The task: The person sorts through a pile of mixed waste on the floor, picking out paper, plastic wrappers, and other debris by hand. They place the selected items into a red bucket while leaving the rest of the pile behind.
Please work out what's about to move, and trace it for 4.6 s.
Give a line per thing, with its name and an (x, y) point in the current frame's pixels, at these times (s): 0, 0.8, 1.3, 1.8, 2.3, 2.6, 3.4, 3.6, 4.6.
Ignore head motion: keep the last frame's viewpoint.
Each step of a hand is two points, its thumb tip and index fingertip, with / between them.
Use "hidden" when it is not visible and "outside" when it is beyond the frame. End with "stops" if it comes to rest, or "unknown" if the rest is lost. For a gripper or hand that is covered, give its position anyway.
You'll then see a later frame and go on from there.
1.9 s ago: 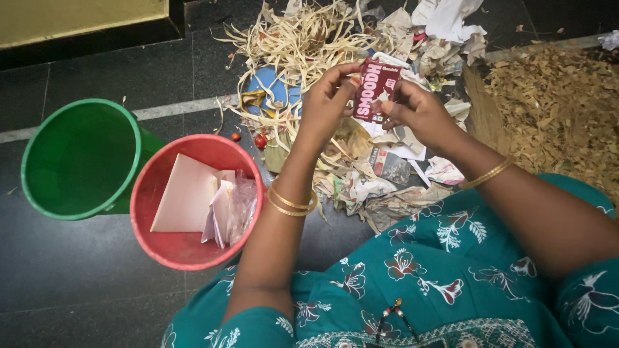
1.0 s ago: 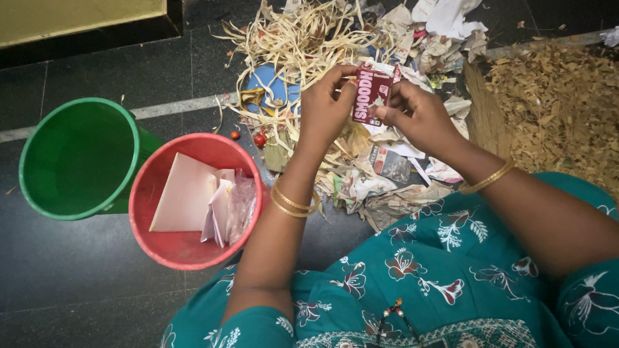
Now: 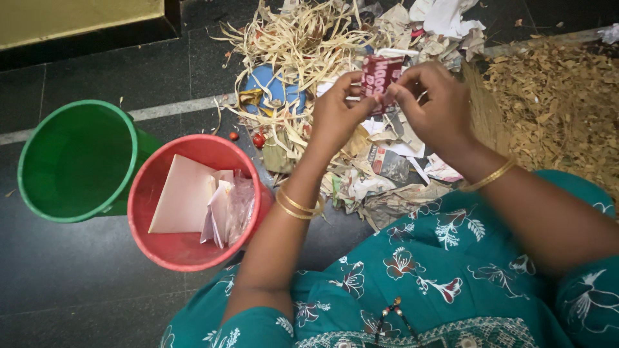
maroon Smoodh drink carton with white straw: (381, 82) (387, 91) (389, 93) (391, 95) (391, 94) (392, 94) (389, 93) (390, 93) (393, 95)
left hand: (376, 100)/(367, 77) (389, 109)/(373, 86) (395, 112)/(379, 88) (395, 111)/(381, 90) (395, 110)/(381, 89) (395, 109)/(382, 88) (394, 110)/(379, 86) (396, 111)/(383, 87) (399, 113)/(385, 86)
right hand: (395, 87)/(402, 83) (390, 91)/(397, 82) (399, 83)/(407, 84) (403, 82)/(410, 81) (405, 80)/(410, 81) (406, 79)/(410, 78) (399, 86)/(405, 77) (401, 84)/(408, 79) (410, 82)/(415, 79)

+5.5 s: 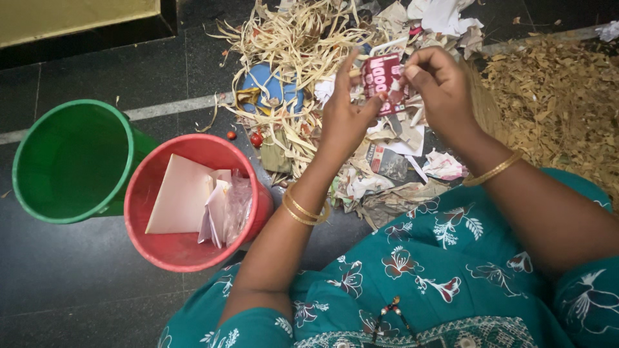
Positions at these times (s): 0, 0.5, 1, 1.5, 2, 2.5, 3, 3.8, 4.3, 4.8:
maroon Smoodh drink carton with white straw: (384, 84) (377, 85) (376, 85) (375, 84) (376, 83) (374, 81) (375, 81) (372, 83) (370, 78) (365, 87)
left hand: (379, 97)/(355, 55) (371, 90)/(378, 79) (379, 87)/(378, 83) (372, 89)/(374, 84) (374, 88)/(376, 84) (375, 94)/(378, 88) (376, 92)/(380, 84) (377, 90)/(377, 84) (379, 91)/(377, 87) (366, 85)/(372, 86)
right hand: (410, 70)/(408, 71) (398, 79)/(399, 78) (394, 84)/(395, 85) (392, 88)/(391, 85) (388, 88)/(390, 85) (391, 88)/(394, 92) (395, 87)/(396, 90) (389, 88)/(397, 88) (387, 91)/(390, 91) (389, 82)/(385, 78)

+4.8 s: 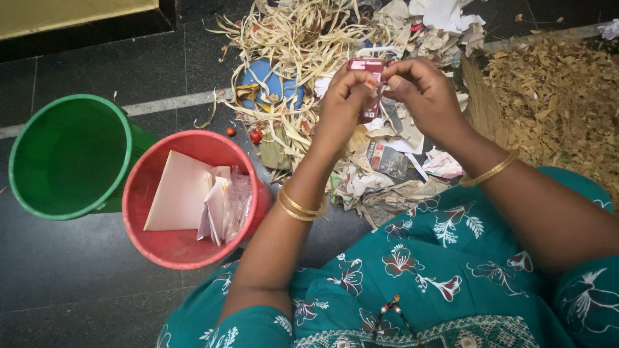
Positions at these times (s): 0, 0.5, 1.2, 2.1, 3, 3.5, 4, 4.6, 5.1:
maroon Smoodh drink carton with white straw: (368, 87) (372, 74) (376, 65) (376, 69) (379, 65) (374, 64) (379, 63) (378, 64) (372, 59)
left hand: (369, 86)/(375, 86) (363, 77)/(366, 76) (364, 73)/(367, 72) (368, 75)/(368, 73) (379, 88)/(376, 86) (372, 83)/(373, 78) (381, 88)/(382, 82) (381, 89)/(379, 83) (374, 87)/(373, 80)
right hand: (392, 83)/(388, 79) (387, 95)/(396, 65) (389, 96)/(378, 89) (396, 93)/(390, 83) (386, 98)/(395, 85) (392, 91)/(394, 82) (391, 91)/(395, 83) (389, 92)/(396, 86) (390, 89)/(395, 76)

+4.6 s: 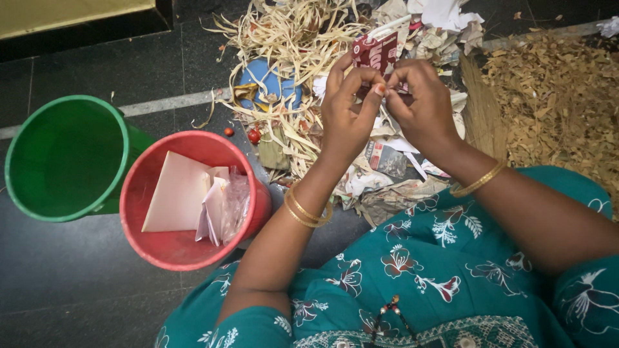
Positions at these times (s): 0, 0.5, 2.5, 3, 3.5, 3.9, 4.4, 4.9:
maroon Smoodh drink carton with white straw: (376, 60) (370, 55) (271, 119) (209, 161) stops
crumpled maroon Smoodh drink carton: hidden hidden (386, 71) (386, 71) (386, 71) (386, 71) (386, 71) (392, 55)
right hand: (387, 89)/(394, 82) (388, 85)/(393, 72) (278, 132)/(277, 105) (226, 142)/(223, 117) (338, 107)/(332, 99) (404, 77)/(402, 72) (394, 87)/(400, 89) (384, 102)/(382, 88)

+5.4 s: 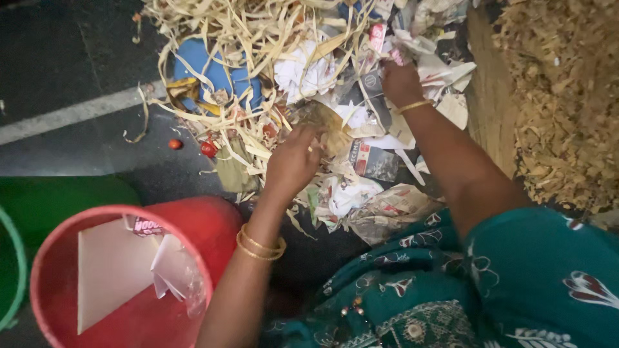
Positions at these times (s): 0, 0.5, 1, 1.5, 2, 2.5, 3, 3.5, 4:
crumpled maroon Smoodh drink carton: (395, 57) (339, 142) (321, 277) (329, 250) (343, 239) (350, 225) (355, 199) (350, 188) (152, 199)
left hand: (319, 149)/(322, 129) (337, 119)/(309, 95) (339, 158)/(335, 129) (334, 176)/(323, 142) (342, 187)/(332, 145) (346, 194)/(339, 160) (343, 188)/(346, 155) (335, 194)/(341, 161) (148, 218)/(136, 210)
right hand: (386, 76)/(384, 70) (357, 125)/(347, 106) (374, 189)/(368, 178) (350, 165)/(351, 131) (369, 160)/(356, 137) (363, 173)/(363, 134) (374, 152)/(364, 131) (371, 160)/(363, 132) (321, 201)/(308, 158)

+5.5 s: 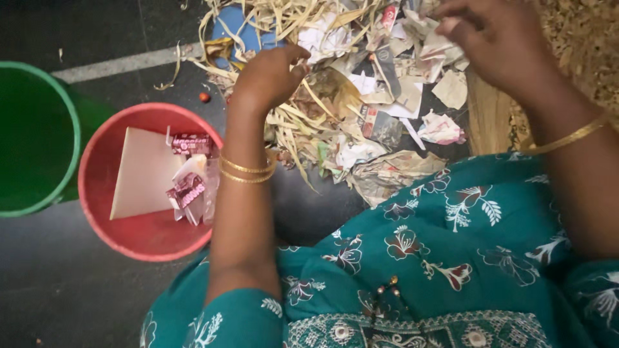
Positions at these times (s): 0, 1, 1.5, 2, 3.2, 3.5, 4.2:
crumpled translucent plastic scrap: hidden (349, 58) (340, 62) (303, 51) (127, 116) (147, 168) (147, 168)
left hand: (307, 67)/(306, 57) (266, 59)/(273, 46) (265, 63)/(273, 48) (265, 79)/(265, 59) (163, 126)/(144, 110) (163, 142)/(128, 119) (227, 137)/(227, 117)
right hand: (443, 26)/(441, 16) (371, 79)/(360, 64) (362, 77)/(355, 73) (318, 44)/(321, 48) (194, 80)/(182, 84) (199, 69)/(188, 73) outside

